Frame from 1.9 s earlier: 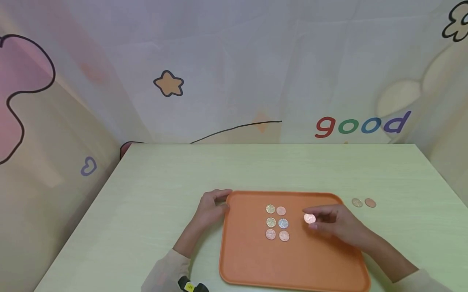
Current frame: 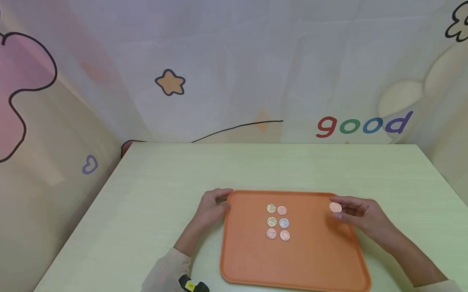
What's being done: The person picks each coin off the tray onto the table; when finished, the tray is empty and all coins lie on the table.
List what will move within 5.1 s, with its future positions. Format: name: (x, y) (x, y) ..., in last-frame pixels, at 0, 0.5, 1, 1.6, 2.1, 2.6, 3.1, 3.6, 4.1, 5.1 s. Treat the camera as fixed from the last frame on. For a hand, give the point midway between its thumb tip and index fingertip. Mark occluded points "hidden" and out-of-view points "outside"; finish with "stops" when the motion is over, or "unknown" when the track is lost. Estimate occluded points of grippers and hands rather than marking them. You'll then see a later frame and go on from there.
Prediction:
copper coin: (336, 208) (348, 206) (365, 205) (388, 202) (391, 204) (390, 204) stops
right hand: (327, 204) (338, 203) (355, 203) (375, 199) (380, 197) stops

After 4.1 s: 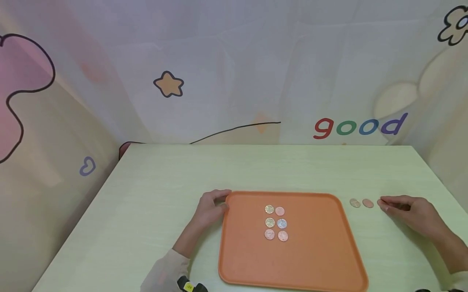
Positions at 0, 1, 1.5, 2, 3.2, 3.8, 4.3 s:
right hand: (373, 200) (376, 199) (384, 204) (367, 203) (308, 216) (290, 227) (284, 229)

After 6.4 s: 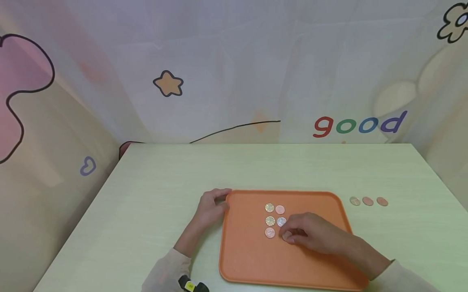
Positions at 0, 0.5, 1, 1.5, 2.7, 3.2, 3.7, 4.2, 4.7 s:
copper coin: (287, 235) (288, 236) (289, 233) (298, 222) (329, 213) (348, 212) (365, 212) stops
right hand: (285, 235) (283, 234) (283, 230) (292, 218) (323, 209) (341, 210) (356, 210) stops

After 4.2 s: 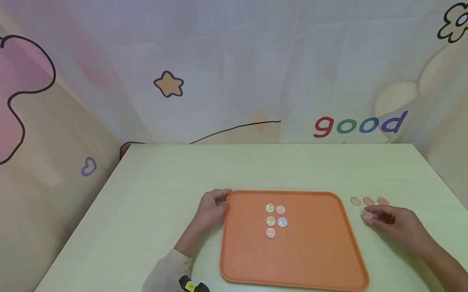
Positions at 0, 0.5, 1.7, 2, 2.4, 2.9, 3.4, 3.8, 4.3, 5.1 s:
right hand: (360, 211) (357, 212) (354, 210) (354, 209) (355, 200) (331, 200) (293, 208) (284, 216) (281, 218) (281, 218)

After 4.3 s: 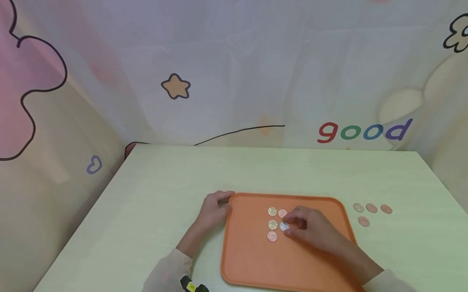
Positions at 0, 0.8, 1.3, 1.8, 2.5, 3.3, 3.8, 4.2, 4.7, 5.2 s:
silver coin: (284, 226) (285, 227) (286, 227) (286, 227) (289, 230) (291, 224) (300, 216) (304, 217) (315, 214) (338, 214)
right hand: (283, 222) (282, 222) (282, 223) (282, 225) (284, 227) (285, 221) (295, 211) (298, 212) (308, 210) (330, 210)

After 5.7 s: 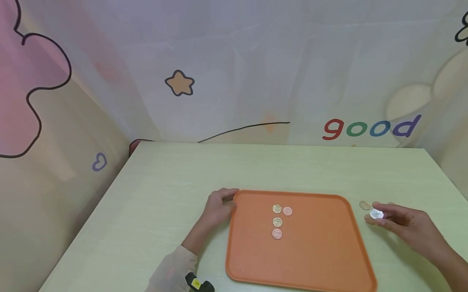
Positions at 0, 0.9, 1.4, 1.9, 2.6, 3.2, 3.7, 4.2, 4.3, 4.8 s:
silver coin: (377, 214) (384, 220) (389, 219) (386, 221) stops
right hand: (365, 210) (377, 216) (380, 214) (379, 218) (378, 217) (385, 221) (361, 217) (336, 209) (331, 208) (303, 209)

